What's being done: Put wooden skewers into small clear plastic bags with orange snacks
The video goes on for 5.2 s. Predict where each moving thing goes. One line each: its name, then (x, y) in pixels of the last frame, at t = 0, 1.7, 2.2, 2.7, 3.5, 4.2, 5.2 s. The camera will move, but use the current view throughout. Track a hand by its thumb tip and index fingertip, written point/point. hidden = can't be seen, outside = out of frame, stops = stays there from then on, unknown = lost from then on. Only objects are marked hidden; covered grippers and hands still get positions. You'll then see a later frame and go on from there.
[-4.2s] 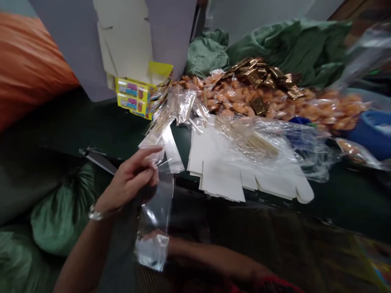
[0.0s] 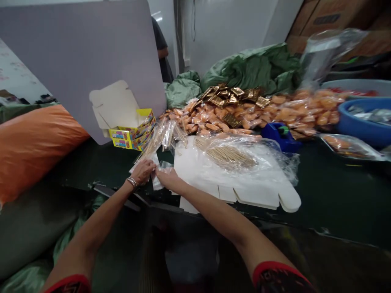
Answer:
handful of wrapped orange snacks: hidden hidden hidden (161, 139) (151, 164) (150, 171) (150, 171)
left hand: (152, 167)/(158, 164) (204, 124)/(212, 120) unknown

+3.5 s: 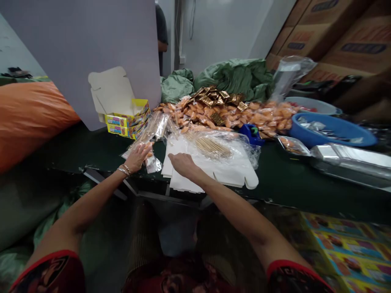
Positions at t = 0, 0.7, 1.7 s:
left hand: (144, 158)/(151, 147) (199, 214)/(195, 213) (202, 236)/(199, 239)
right hand: (174, 159)/(171, 158) (203, 217)/(201, 216) (211, 237)/(213, 240)

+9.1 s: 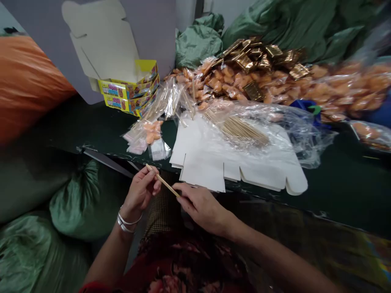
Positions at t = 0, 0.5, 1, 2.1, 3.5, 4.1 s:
small bunch of wooden skewers: (165, 183) (177, 157) (165, 154) (164, 169) (169, 168) (168, 169)
small clear plastic bag: hidden hidden (154, 163) (155, 171) (160, 168) (158, 165)
left hand: (157, 170)/(158, 175) (152, 155)/(151, 154) (146, 160)/(146, 162) (147, 168)/(147, 161) (163, 170)/(162, 164) (159, 164)/(156, 169)
right hand: (177, 196)/(171, 193) (188, 167)/(178, 157) (176, 163)/(168, 158) (180, 176)/(164, 174) (179, 173)/(169, 170) (178, 174)/(170, 174)

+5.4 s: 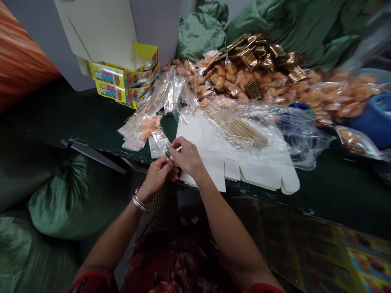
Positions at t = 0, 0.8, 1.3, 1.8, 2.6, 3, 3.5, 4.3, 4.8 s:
small bunch of wooden skewers: (167, 144) (171, 137) (170, 141) (171, 141) (175, 147) (178, 157) (178, 257) (196, 241) (194, 226)
small clear plastic bag: (165, 142) (170, 138) (169, 142) (169, 141) (174, 145) (178, 155) (173, 247) (195, 237) (194, 226)
single wooden skewer: hidden hidden hidden (182, 178) (182, 165) hidden hidden hidden hidden
left hand: (177, 161)/(174, 167) (180, 166)/(178, 169) (171, 164)/(169, 167) (169, 165)/(166, 167) (178, 171)/(174, 173) (175, 178)/(170, 184) (170, 231)/(157, 229) (197, 210)/(192, 208) (122, 185)/(128, 187)
right hand: (173, 152)/(171, 149) (181, 144)/(177, 140) (184, 139)/(183, 137) (205, 199)/(192, 194) (188, 169)/(185, 163) (177, 119)/(171, 126) (164, 237)/(164, 227) (197, 208)/(186, 209) (205, 203)/(198, 201)

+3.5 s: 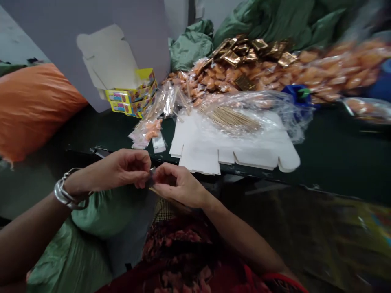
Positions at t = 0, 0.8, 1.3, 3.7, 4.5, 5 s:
small bunch of wooden skewers: (161, 195) (181, 196) (181, 188) hidden hidden hidden
small clear plastic bag: (158, 190) (180, 194) (181, 188) hidden hidden hidden
small bunch of wooden skewers: hidden hidden hidden (227, 117) (213, 147) (199, 134)
left hand: (153, 176)/(147, 177) (179, 174)/(179, 176) (129, 162)/(133, 164) (197, 146)/(201, 131) (221, 145)/(221, 149) (200, 148)/(202, 156)
right hand: (154, 186)/(155, 182) (181, 175)/(174, 177) (188, 171)/(184, 172) (226, 114)/(230, 119) (232, 182)/(224, 181) (197, 141)/(193, 140)

